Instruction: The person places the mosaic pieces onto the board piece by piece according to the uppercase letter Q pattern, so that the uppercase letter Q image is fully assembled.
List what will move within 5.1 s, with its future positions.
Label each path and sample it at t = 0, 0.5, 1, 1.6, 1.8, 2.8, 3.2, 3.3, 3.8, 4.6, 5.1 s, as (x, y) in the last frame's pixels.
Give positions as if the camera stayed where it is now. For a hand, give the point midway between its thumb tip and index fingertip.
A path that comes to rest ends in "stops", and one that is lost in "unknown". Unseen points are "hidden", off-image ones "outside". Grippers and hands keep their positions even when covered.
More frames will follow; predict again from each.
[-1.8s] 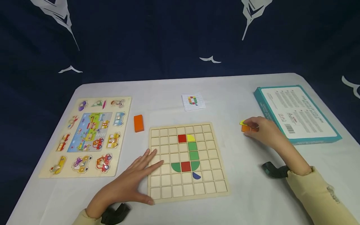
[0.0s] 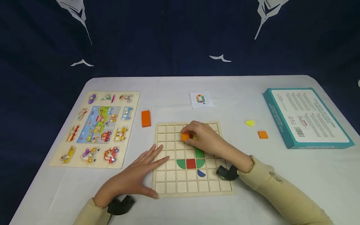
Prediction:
orange square mosaic piece: (185, 137) (180, 143) stops
orange square mosaic piece: (263, 134) (263, 134) (263, 134) (263, 134) (263, 134) (251, 134) (222, 131) (214, 132) (184, 144) (180, 154) (181, 154)
right hand: (188, 138) (182, 144) (185, 142) (249, 134) (260, 136) (253, 135) (223, 131) (216, 132) (185, 144) (182, 152) (222, 126)

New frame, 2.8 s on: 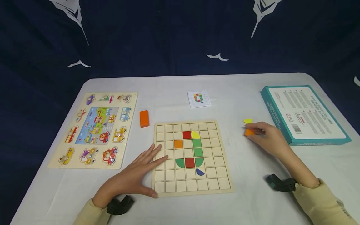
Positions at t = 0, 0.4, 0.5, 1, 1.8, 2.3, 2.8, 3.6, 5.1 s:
orange square mosaic piece: (249, 132) (219, 129) (212, 130) (182, 143) (179, 153) stops
yellow quarter-circle mosaic piece: (248, 121) (248, 121) (248, 121) (248, 121) (248, 121) (248, 121) (248, 121) (238, 123) hidden
right hand: (251, 133) (221, 130) (214, 130) (183, 144) (180, 151) (220, 124) (249, 121) (243, 122) unknown

